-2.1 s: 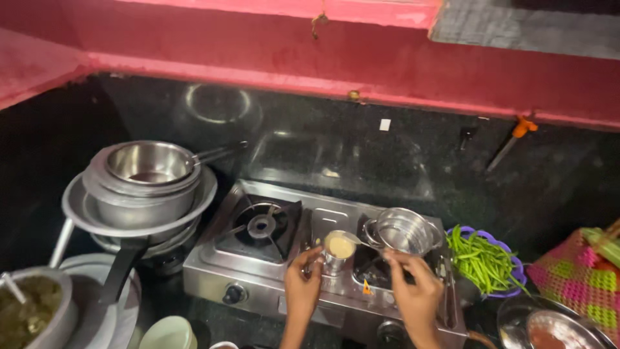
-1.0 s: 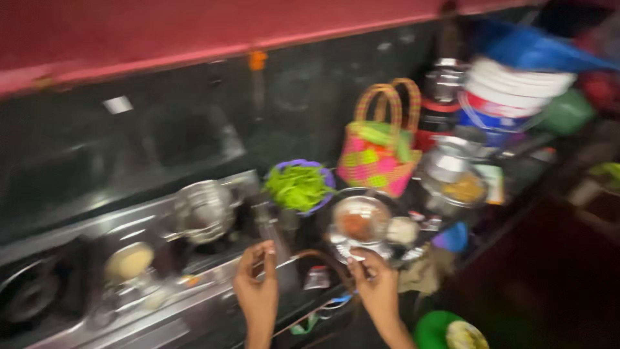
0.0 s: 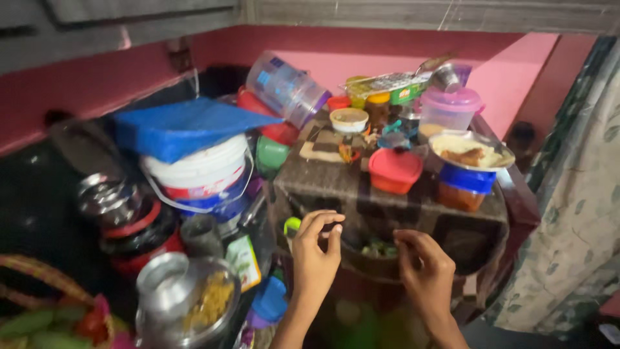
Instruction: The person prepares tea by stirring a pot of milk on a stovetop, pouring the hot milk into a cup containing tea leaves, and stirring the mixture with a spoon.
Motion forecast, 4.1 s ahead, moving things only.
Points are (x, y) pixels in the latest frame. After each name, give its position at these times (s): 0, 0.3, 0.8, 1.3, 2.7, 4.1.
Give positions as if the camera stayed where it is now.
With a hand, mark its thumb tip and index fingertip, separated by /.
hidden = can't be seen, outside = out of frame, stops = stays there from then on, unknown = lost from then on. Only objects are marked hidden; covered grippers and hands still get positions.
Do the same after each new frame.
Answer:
left hand: (338, 227)/(340, 217) (352, 192)/(353, 183) (278, 242)/(279, 233) outside outside outside
right hand: (400, 242)/(399, 233) (400, 206)/(399, 199) (324, 239)/(322, 232) outside outside outside

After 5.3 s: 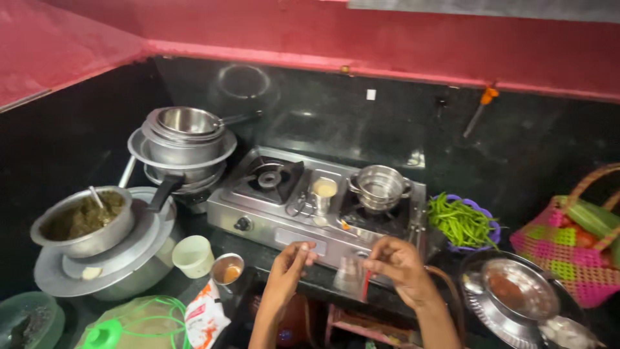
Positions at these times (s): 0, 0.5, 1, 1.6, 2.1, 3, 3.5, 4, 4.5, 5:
yellow and white sachet: (353, 277) (270, 227) (246, 193) (234, 192) (237, 187) (255, 190) (252, 196) (264, 202) (286, 195) (314, 174)
metal scissors: (301, 203) (301, 203) (291, 189) (276, 213) (281, 210) (274, 206) (282, 212) (277, 196) stops
left hand: (306, 245)/(314, 244) (276, 227)/(276, 216) (250, 191)/(252, 191) (239, 191)/(240, 185) (241, 186)/(242, 177) (258, 189)/(255, 177) (257, 194)/(256, 185) (255, 193)/(259, 192) (269, 187)/(278, 177) (300, 171)/(304, 171)
right hand: (367, 257)/(369, 250) (275, 217)/(277, 214) (286, 201)/(289, 204) (274, 219)/(283, 231) (284, 234)/(282, 237) (281, 239)/(295, 237) (285, 239)/(299, 245) (282, 214)/(281, 211) (298, 200)/(297, 191) (322, 174)/(321, 171)

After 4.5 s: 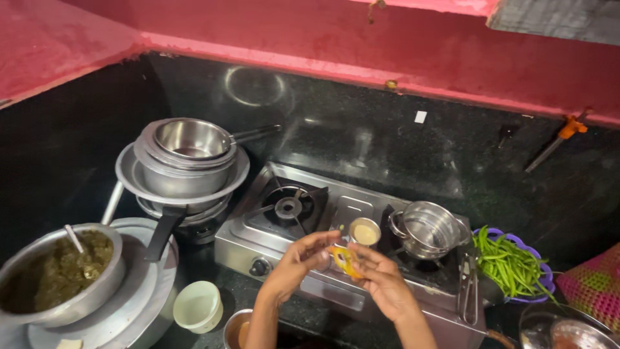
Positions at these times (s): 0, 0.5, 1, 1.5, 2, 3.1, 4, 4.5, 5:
yellow and white sachet: (344, 261) (371, 228) (366, 218) (364, 217) (366, 216) (368, 217) (375, 214) (368, 214) (373, 170)
left hand: (329, 256)/(338, 241) (356, 225)/(358, 225) (354, 214)/(355, 214) (353, 214)/(353, 217) (352, 214)/(356, 211) (354, 218)/(355, 217) (346, 209)/(348, 200) (359, 205)/(365, 200) (348, 174)/(352, 153)
right hand: (357, 265)/(349, 249) (381, 229)/(376, 222) (371, 218)/(370, 214) (367, 217)/(368, 214) (370, 216)/(369, 212) (370, 217)/(371, 213) (384, 213)/(380, 206) (383, 221)/(369, 220) (396, 187)/(395, 177)

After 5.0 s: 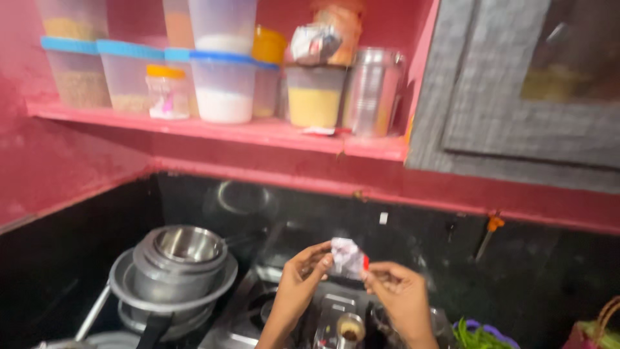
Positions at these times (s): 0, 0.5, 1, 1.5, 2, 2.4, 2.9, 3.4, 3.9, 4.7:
small steel spoon: outside outside outside outside outside outside (374, 333) (365, 338) (368, 340) (359, 346)
yellow and white sachet: (349, 259) (399, 122) (398, 132) hidden hidden hidden hidden hidden hidden hidden
left hand: (330, 262)/(332, 247) (366, 208)/(360, 185) (350, 246)/(350, 226) (315, 344)/(317, 338) outside/(308, 345) (302, 343)/(304, 338) (306, 341)/(307, 335) (330, 341)/(329, 335) outside/(331, 336) outside/(329, 331)
right hand: (368, 273)/(367, 265) (390, 134)/(395, 136) (400, 226)/(403, 226) outside outside outside (392, 325)/(388, 320) (379, 324)/(375, 321) (378, 336)/(375, 333) (373, 335)/(370, 331)

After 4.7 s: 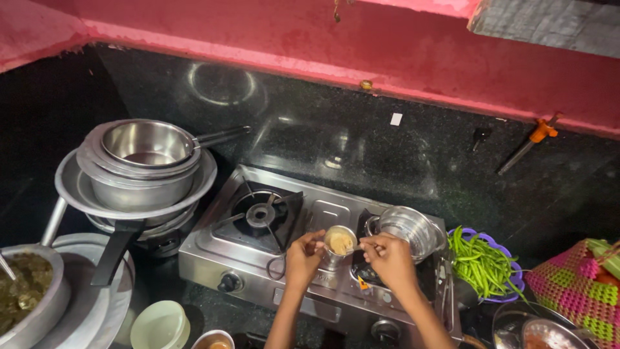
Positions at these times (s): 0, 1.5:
right hand: (369, 241)/(367, 236) (358, 236)/(360, 222)

